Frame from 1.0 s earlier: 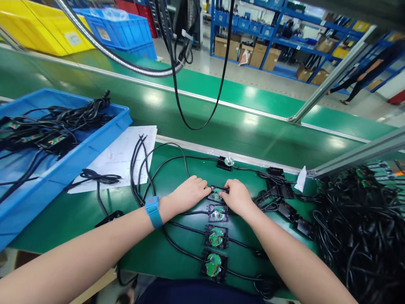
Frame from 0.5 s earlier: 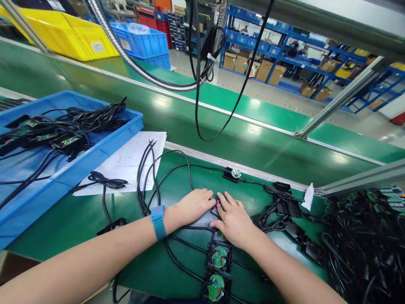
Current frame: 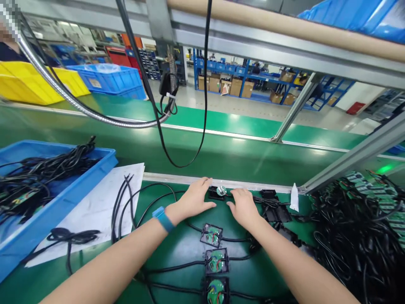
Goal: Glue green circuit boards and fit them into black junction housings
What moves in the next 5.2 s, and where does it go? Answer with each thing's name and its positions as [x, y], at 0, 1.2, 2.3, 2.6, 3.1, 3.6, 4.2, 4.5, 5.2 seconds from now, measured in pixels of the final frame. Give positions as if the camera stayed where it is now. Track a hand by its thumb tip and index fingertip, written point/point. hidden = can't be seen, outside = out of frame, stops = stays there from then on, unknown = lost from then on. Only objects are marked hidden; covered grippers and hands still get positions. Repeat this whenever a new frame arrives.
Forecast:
black housing with green board and cables: [220, 193] [218, 204] [217, 205] [218, 206] [218, 205] [219, 206] [219, 205] [218, 205] [216, 206]
left hand: [212, 206]/[213, 187] [215, 197]/[208, 202] [219, 201]/[213, 199] [218, 201]/[213, 198] [218, 201]/[214, 197] [218, 201]/[214, 198] [219, 201]/[214, 198] [218, 201]/[214, 197] [212, 199]/[210, 205]
right hand: [227, 205]/[227, 198] [230, 208]/[237, 217] [226, 211]/[232, 221] [232, 210]/[230, 211] [229, 205]/[227, 209] [229, 204]/[227, 207] [231, 209]/[229, 210] [222, 215]/[221, 202] [222, 212]/[220, 207]

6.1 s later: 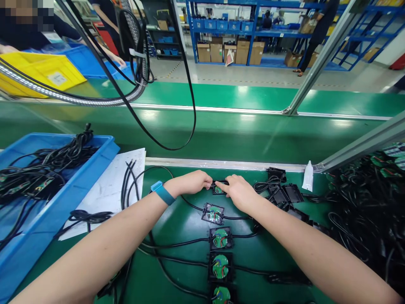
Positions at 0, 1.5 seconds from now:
left hand: [209, 186]/[206, 191] [212, 186]/[216, 184]
right hand: [226, 190]/[216, 183] [227, 198]/[220, 191]

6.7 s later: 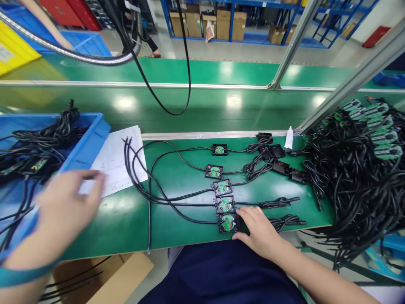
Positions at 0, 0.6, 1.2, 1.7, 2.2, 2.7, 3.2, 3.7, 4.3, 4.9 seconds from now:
black housing with green board and cables: [228, 223] [227, 223] [225, 205] [224, 190] [223, 189] [219, 173] [223, 153] [209, 150] [214, 145] [228, 118]
left hand: [107, 179]/[99, 176] [219, 235]/[222, 225] [217, 213]/[217, 197] [215, 198]/[216, 182] [198, 196]/[200, 193] [188, 171]/[198, 166] [197, 156]/[196, 151] [192, 155]/[193, 156] [163, 158]/[170, 157] [123, 106]/[123, 109]
right hand: [234, 234]/[234, 213] [239, 232]/[234, 220] [233, 213]/[229, 199] [232, 196]/[226, 179] [233, 193]/[226, 182] [225, 179]/[224, 167] [238, 157]/[234, 159] [195, 162]/[183, 142] [234, 147]/[229, 146] [240, 133]/[235, 129]

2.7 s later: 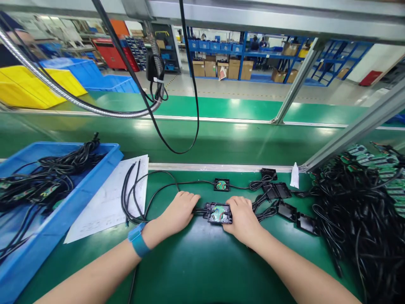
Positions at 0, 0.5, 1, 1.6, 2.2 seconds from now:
black housing with green board and cables: [219, 214] [224, 191] [210, 188] [215, 185] [229, 164]
left hand: [187, 210]/[198, 204] [198, 193]/[197, 187] [193, 191]/[194, 192] [163, 196]/[170, 195] [133, 155]/[134, 153]
right hand: [225, 222]/[225, 208] [240, 195]/[236, 196] [194, 201]/[185, 179] [235, 190]/[230, 188] [241, 179]/[236, 174]

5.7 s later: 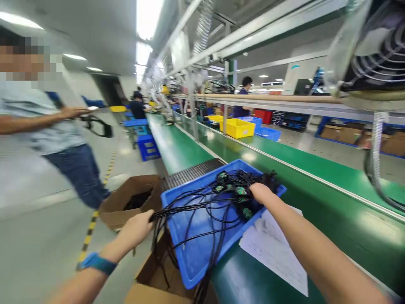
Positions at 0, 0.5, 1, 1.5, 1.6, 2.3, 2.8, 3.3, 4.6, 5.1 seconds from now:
black housing with green board and cables: [242, 193] [241, 206] hidden hidden hidden hidden hidden hidden hidden hidden
right hand: [252, 193]/[248, 193] [258, 219]/[265, 218] unknown

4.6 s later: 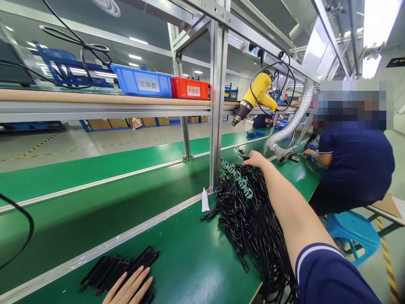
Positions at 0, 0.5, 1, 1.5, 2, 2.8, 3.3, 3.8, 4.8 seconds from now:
bundle of black cables with green circuit boards: [244, 157] [311, 140] [224, 148] outside outside outside outside outside outside
right hand: [243, 165]/[248, 159] [303, 126]/[322, 122] [200, 159]/[212, 111] outside outside outside outside outside outside

